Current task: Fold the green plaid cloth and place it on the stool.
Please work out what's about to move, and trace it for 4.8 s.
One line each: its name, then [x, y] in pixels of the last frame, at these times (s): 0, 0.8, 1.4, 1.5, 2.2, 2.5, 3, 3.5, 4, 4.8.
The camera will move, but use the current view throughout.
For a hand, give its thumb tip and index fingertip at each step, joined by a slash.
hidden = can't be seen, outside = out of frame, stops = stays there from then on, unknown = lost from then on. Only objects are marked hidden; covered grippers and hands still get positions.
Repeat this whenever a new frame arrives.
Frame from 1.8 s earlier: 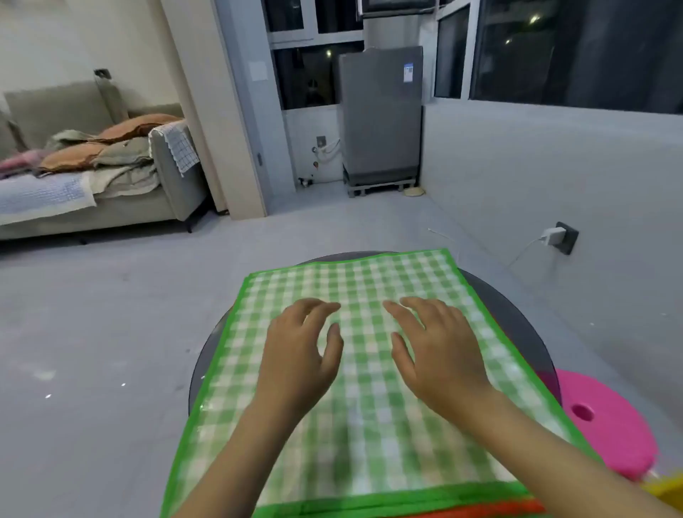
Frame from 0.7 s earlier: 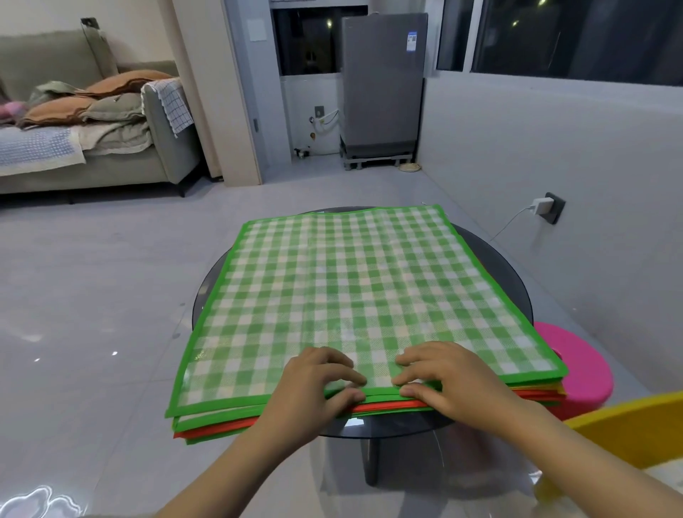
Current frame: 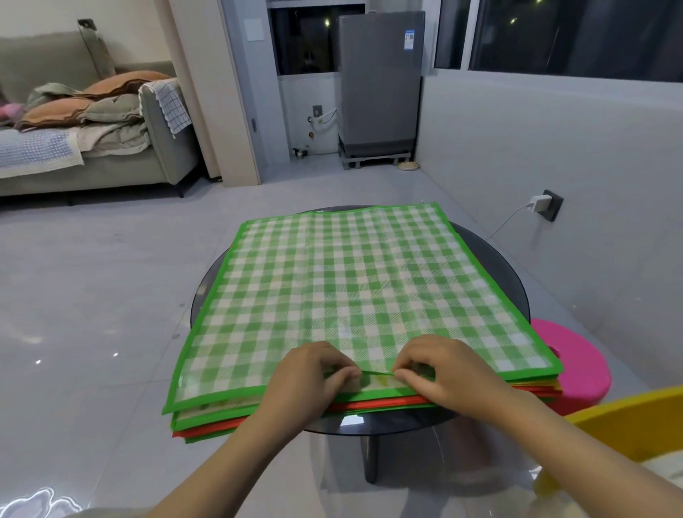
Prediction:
green plaid cloth: [352, 290] [374, 297] [355, 295] [357, 298] [355, 284] [351, 286] [350, 283] [355, 288] [354, 286] [353, 300]
left hand: [360, 365]/[360, 369] [361, 262]/[359, 267] [330, 261]/[343, 245] [328, 269]/[343, 252] [360, 308]/[354, 281] [361, 309]/[355, 282] [361, 309]/[355, 281] [284, 307]/[280, 285] [291, 287]/[289, 271] [327, 229]/[322, 232]
right hand: [392, 372]/[392, 375] [432, 275]/[432, 275] [389, 258]/[375, 247] [397, 262]/[379, 254] [378, 299]/[371, 277] [432, 295]/[432, 271] [390, 292]/[384, 270] [379, 300]/[370, 278] [377, 274]/[372, 257] [366, 228]/[369, 230]

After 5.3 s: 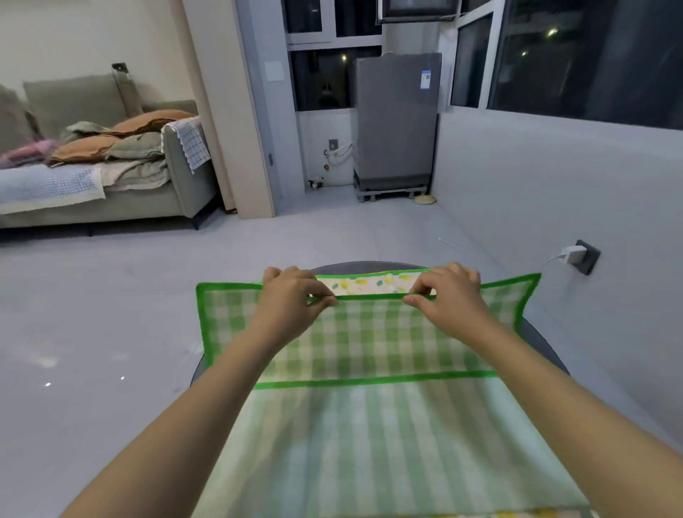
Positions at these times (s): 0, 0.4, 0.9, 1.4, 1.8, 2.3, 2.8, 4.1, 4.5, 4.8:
green plaid cloth: [374, 395] [382, 456] [380, 443] [386, 443] [391, 442] [385, 437] [383, 440] [365, 439] [398, 434] [393, 440]
left hand: [339, 294]/[332, 296] [341, 420]/[334, 416] [339, 494]/[339, 493] [373, 439]/[373, 433] [386, 402]/[379, 364] [382, 402]/[378, 363] [384, 401]/[378, 362] [268, 402]/[257, 368] [278, 404]/[256, 374] [238, 397]/[218, 376]
right hand: [401, 289]/[408, 293] [425, 410]/[438, 413] [426, 497]/[443, 501] [421, 490]/[437, 488] [409, 467]/[429, 467] [393, 390]/[389, 358] [472, 382]/[484, 349] [375, 405]/[375, 367] [304, 451]/[304, 397] [297, 480]/[301, 399]

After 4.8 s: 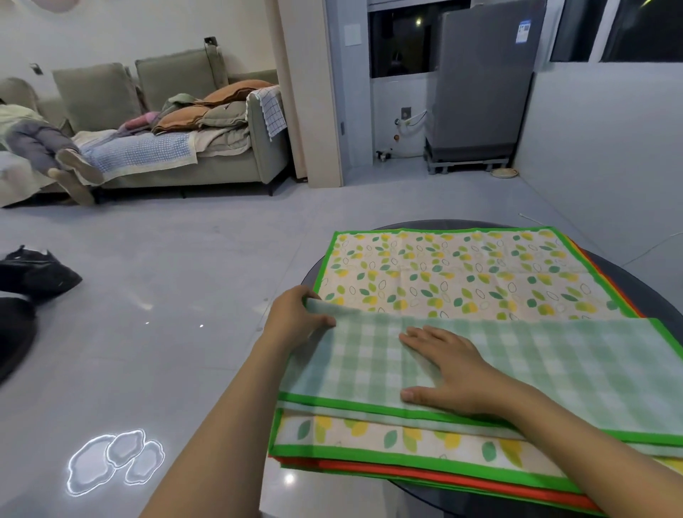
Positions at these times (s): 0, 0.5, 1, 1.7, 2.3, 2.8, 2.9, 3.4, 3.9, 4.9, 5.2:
green plaid cloth: [491, 374] [481, 368] [478, 371] [562, 377] [549, 373] [513, 370] [498, 361] [488, 348] [488, 352] [482, 351] [484, 342]
left hand: [337, 319]/[318, 300] [317, 317]/[301, 317] [366, 256]/[371, 278] [534, 334]/[510, 338] [499, 316]/[495, 310] [461, 327]/[447, 331] [445, 329]/[431, 337] [496, 367]/[478, 323] [449, 355]/[436, 317] [433, 303]/[425, 311] [428, 297]/[425, 303]
right hand: [396, 390]/[396, 327] [397, 395]/[395, 329] [456, 371]/[443, 331] [554, 349]/[542, 356] [529, 396]/[521, 347] [542, 359]/[518, 339] [527, 337]/[503, 323] [516, 362]/[497, 325] [537, 367]/[543, 330] [522, 312]/[535, 326] [533, 304]/[534, 309]

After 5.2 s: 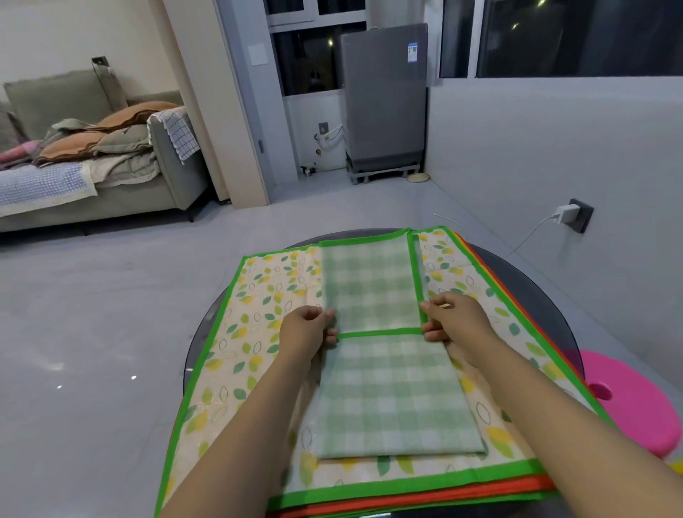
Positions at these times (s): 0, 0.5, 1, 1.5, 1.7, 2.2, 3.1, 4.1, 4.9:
green plaid cloth: [386, 347] [394, 374] [393, 385] [390, 395] [393, 391] [388, 382] outside [602, 388] [632, 394]
left hand: [331, 312]/[328, 319] [315, 309]/[334, 331] [339, 338]/[345, 347] [382, 355]/[378, 319] [375, 351]/[365, 319] [340, 339]/[321, 332] [665, 231]/[647, 244] [569, 401]/[556, 384] outside/[671, 288]
right hand: [424, 303]/[426, 307] [436, 301]/[421, 318] [422, 340]/[414, 326] [391, 345]/[389, 316] [397, 346]/[402, 314] [426, 332]/[443, 319] outside [654, 428]/[658, 410] outside

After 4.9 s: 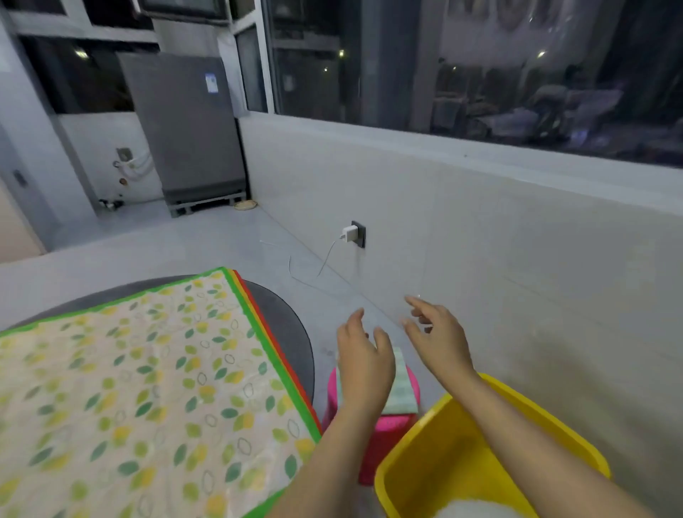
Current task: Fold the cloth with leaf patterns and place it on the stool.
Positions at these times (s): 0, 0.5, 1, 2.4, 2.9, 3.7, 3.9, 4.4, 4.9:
leaf-patterned cloth: [149, 395] [149, 395] [131, 422] [170, 421] [195, 392] [179, 402] [165, 404] [166, 392] [184, 386]
left hand: [375, 324]/[361, 304] [157, 416]/[162, 377] outside outside/[5, 414] [90, 422]/[99, 392] [89, 478]/[92, 425] [72, 496]/[96, 423] [96, 473]/[95, 424] outside
right hand: [403, 319]/[403, 295] [199, 396]/[182, 361] outside [119, 370]/[125, 376] [164, 363]/[167, 370] [208, 412]/[208, 375] [241, 398]/[243, 362] [144, 437]/[143, 398] [119, 454]/[117, 413]

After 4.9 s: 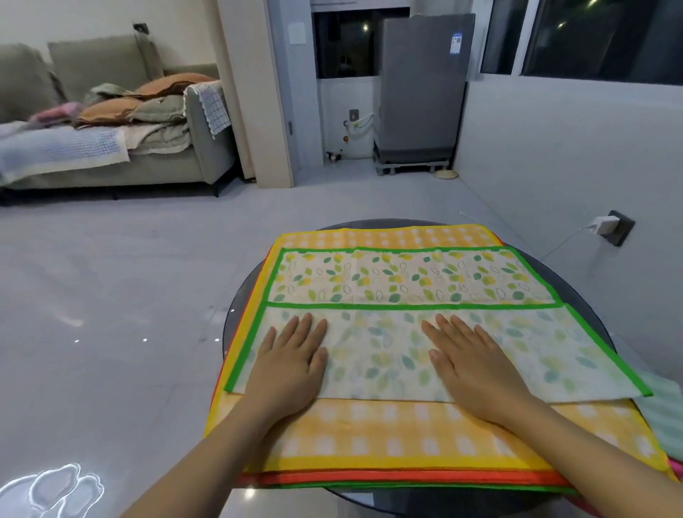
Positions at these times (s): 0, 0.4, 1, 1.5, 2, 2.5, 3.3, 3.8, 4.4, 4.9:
leaf-patterned cloth: [406, 318] [411, 316] [402, 322] [399, 332] [412, 322] [421, 353] [417, 363] [417, 363] [416, 363] [410, 362]
left hand: [322, 341]/[324, 311] [311, 342]/[309, 313] [376, 257]/[376, 252] [364, 243]/[364, 244] [368, 231]/[367, 234] [373, 370]/[376, 370] [407, 330]/[406, 319] [409, 333]/[406, 302] stops
right hand: [433, 346]/[425, 315] [431, 344]/[425, 315] [427, 262]/[425, 256] [426, 243]/[427, 242] [457, 229]/[459, 234] [475, 377]/[475, 377] [426, 357]/[421, 332] [428, 330]/[426, 300] [498, 321]/[516, 292] [417, 327]/[416, 297]

